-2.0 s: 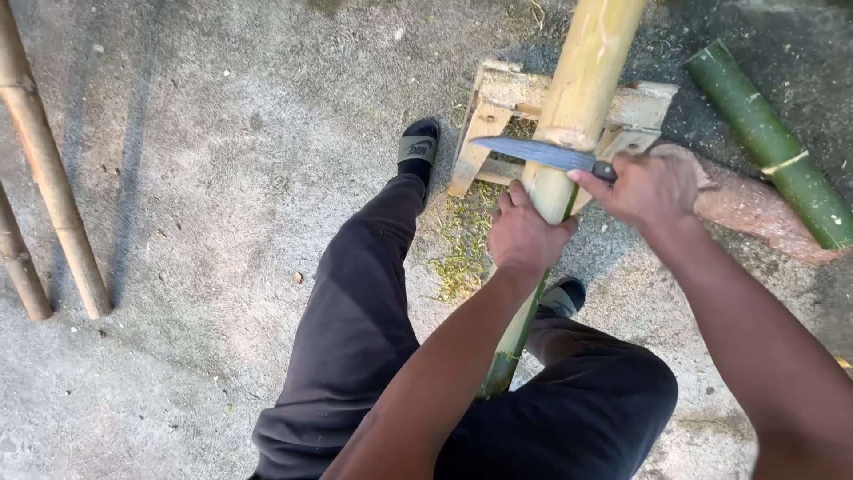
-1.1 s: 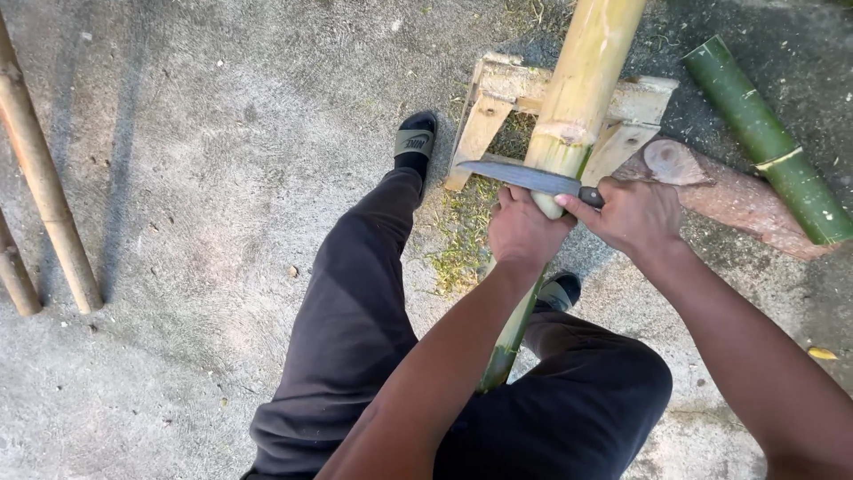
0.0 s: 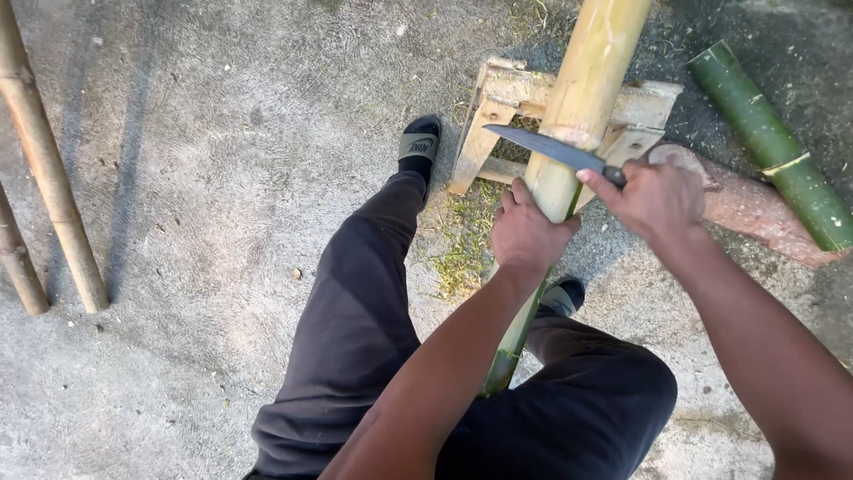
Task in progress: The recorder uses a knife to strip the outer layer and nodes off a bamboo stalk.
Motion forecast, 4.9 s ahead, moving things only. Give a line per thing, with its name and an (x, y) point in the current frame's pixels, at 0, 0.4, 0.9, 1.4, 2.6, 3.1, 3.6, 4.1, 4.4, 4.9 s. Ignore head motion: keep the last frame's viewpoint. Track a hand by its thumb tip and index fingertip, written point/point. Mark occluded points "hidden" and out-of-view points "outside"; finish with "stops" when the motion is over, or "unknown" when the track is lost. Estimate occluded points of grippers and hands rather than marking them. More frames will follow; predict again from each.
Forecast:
knife with dark handle: (576, 159) (557, 166) (562, 175) (547, 192) (565, 160) (581, 145) (557, 172) (558, 169) (557, 175) (612, 123)
right hand: (579, 186)/(629, 200) (563, 188)/(615, 192) (579, 193)/(626, 196) (565, 204)/(609, 211) (577, 176)/(629, 190) (585, 170)/(633, 189) (566, 185)/(616, 188) (568, 183)/(617, 189) (570, 192)/(612, 202) (607, 163)/(636, 192)

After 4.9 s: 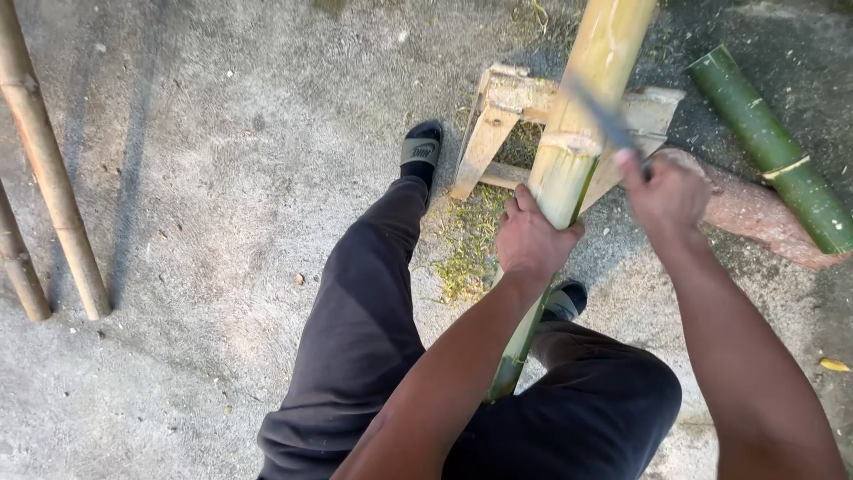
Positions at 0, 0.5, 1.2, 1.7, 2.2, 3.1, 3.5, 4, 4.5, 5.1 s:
knife with dark handle: (613, 129) (573, 173) (685, 249) (700, 211) (697, 188) (576, 188) (577, 194) (585, 180) (631, 132) (632, 128)
long partly peeled bamboo stalk: (562, 168) (562, 166) (554, 184) (553, 177) (548, 167) (564, 185) (563, 184) (566, 188) (566, 194) (564, 196)
left hand: (581, 226)/(515, 186) (582, 230)/(519, 192) (572, 222)/(551, 159) (564, 157)/(576, 136) (551, 114)/(539, 116) (563, 219)/(567, 191) (569, 220)/(573, 198) (571, 220)/(570, 184) (574, 223)/(564, 179) (573, 222)/(563, 180)
right hand: (609, 169)/(638, 197) (584, 184)/(614, 195) (662, 245)/(631, 272) (649, 232)/(648, 257) (641, 212)/(641, 237) (586, 207)/(636, 204) (589, 213)/(640, 211) (599, 189)/(655, 192) (646, 154)/(697, 174) (655, 139)/(706, 167)

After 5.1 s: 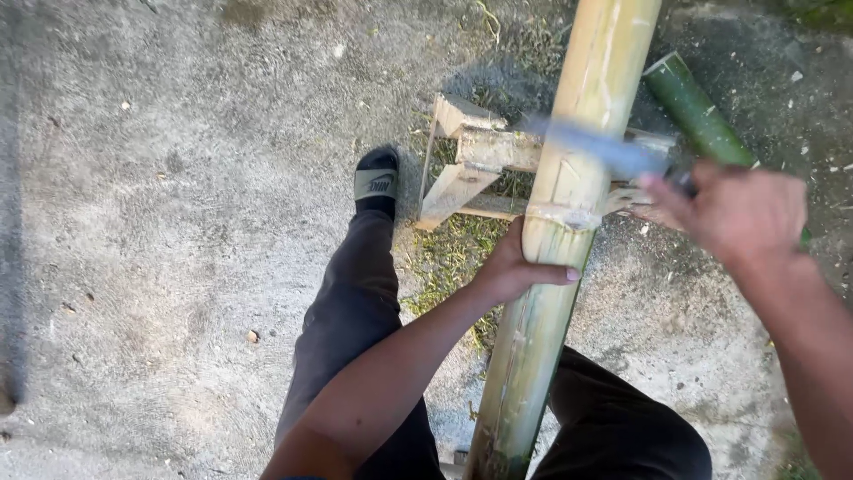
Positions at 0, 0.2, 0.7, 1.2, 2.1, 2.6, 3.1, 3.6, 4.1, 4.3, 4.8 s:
knife with dark handle: (629, 159) (619, 173) (612, 168) (590, 179) (603, 163) (582, 198) (562, 231) (563, 221) (589, 212) (572, 231) (656, 153)
left hand: (575, 273)/(552, 212) (577, 275)/(555, 212) (577, 275)/(555, 213) (578, 275)/(555, 211) (577, 274)/(559, 222) (584, 256)/(521, 175) (570, 266)/(519, 172) (571, 266)/(522, 174) (572, 264)/(528, 174) (577, 267)/(529, 172) (572, 259)/(529, 171)
right hand: (657, 177)/(708, 204) (631, 226)/(685, 237) (622, 216)/(680, 231) (614, 211)/(672, 232) (599, 220)/(643, 209) (640, 252)/(612, 278) (572, 252)/(623, 253) (572, 241)/(620, 256) (600, 229)/(626, 247) (579, 250)/(625, 258) (647, 187)/(645, 194)

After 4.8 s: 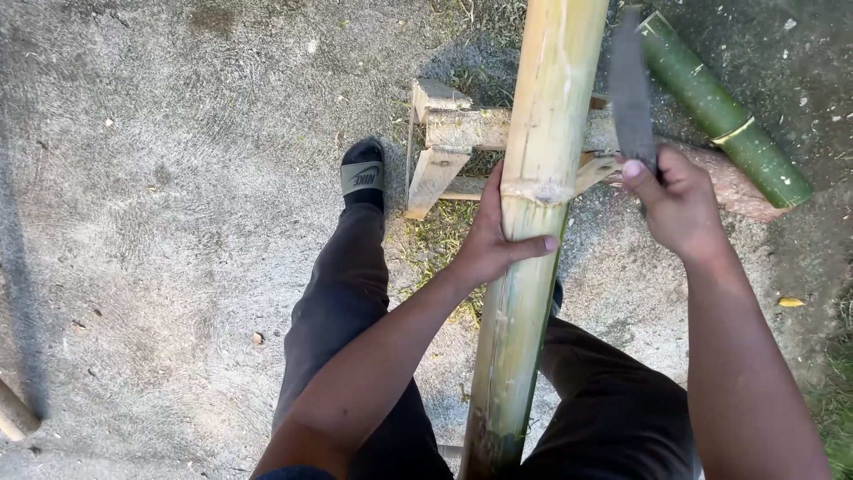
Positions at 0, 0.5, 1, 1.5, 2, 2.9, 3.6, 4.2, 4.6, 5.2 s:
knife with dark handle: (634, 127) (547, 151) (563, 144) (580, 135) (587, 125) (670, 251) (666, 217) (646, 217) (642, 229) (573, 222)
long partly peeled bamboo stalk: (533, 216) (528, 209) (530, 211) (530, 211) (530, 211) (530, 211) (551, 211) (539, 209) (540, 213) (549, 213)
left hand: (555, 243)/(507, 157) (447, 172)/(492, 170) (395, 171)/(434, 169) (400, 172)/(437, 170) (393, 173)/(424, 168) (422, 167)/(431, 164) (610, 298)/(580, 271) (593, 289)/(565, 256) (561, 258)/(503, 185) (554, 249)/(529, 195)
right hand: (628, 163)/(627, 169) (558, 153)/(601, 178) (568, 168)/(610, 185) (580, 166)/(622, 187) (588, 160)/(633, 177) (712, 198)/(667, 237) (672, 237)/(646, 246) (641, 227)/(633, 242) (641, 247)/(643, 245) (565, 245)/(603, 214)

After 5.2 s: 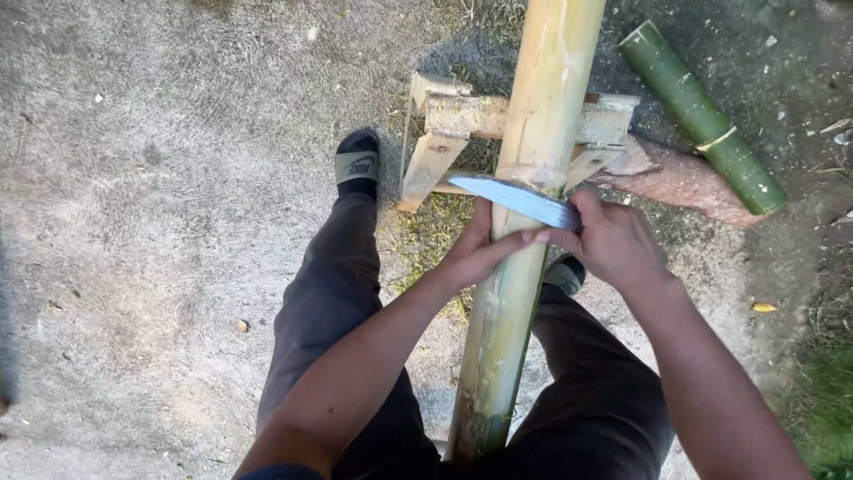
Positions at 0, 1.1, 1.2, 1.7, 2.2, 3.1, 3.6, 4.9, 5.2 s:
knife with dark handle: (549, 211) (544, 211) (545, 207) (545, 210) (540, 203) (543, 209) (576, 187) (553, 211) (549, 206)
left hand: (530, 236)/(508, 185) (524, 212)/(505, 175) (526, 209)/(507, 176) (527, 213)/(507, 174) (524, 205)/(501, 183) (527, 206)/(507, 179) (524, 199)/(498, 173) (537, 221)/(510, 171) (535, 212)/(509, 176)
right hand: (541, 233)/(578, 204) (537, 231)/(587, 223) (538, 226)/(587, 220) (539, 229)/(586, 226) (535, 223)/(580, 223) (536, 221)/(579, 222) (559, 216)/(563, 235) (545, 231)/(587, 228) (539, 229)/(577, 228)

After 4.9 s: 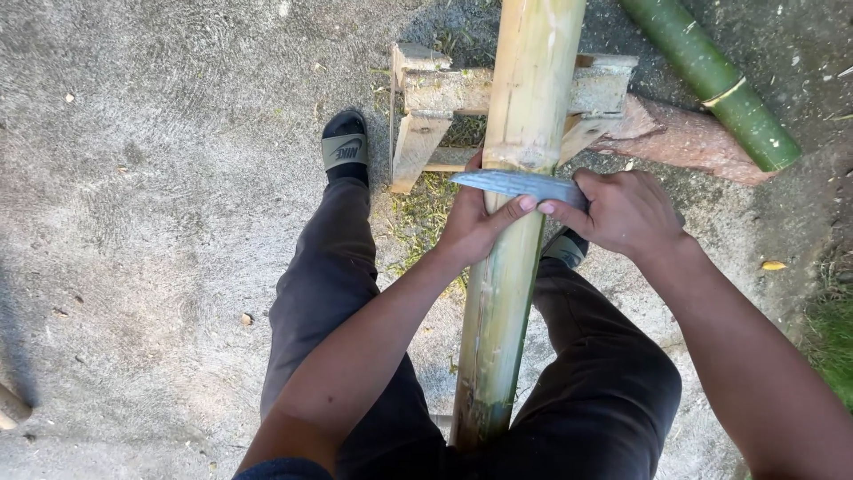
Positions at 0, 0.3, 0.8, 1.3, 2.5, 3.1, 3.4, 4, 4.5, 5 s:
knife with dark handle: (552, 188) (547, 183) (554, 186) (556, 191) (543, 169) (648, 209) (653, 195) (670, 187) (678, 195) (665, 197)
long partly peeled bamboo stalk: (517, 188) (514, 182) (518, 185) (518, 186) (517, 186) (511, 175) (517, 181) (475, 157) (506, 168) (519, 175)
left hand: (533, 202)/(504, 148) (531, 192)/(503, 154) (540, 200)/(505, 151) (547, 204)/(499, 151) (546, 184)/(492, 153) (469, 102)/(462, 105) (547, 189)/(470, 124) (438, 210)/(442, 221) (506, 383)/(508, 363) (480, 261)/(471, 245)
right hand: (544, 211)/(590, 204) (537, 209)/(579, 205) (547, 212)/(594, 206) (548, 210)/(581, 208) (534, 200)/(555, 210) (606, 215)/(603, 224) (611, 202)/(617, 207) (630, 203)/(629, 199) (644, 203)/(642, 200) (634, 197)/(633, 200)

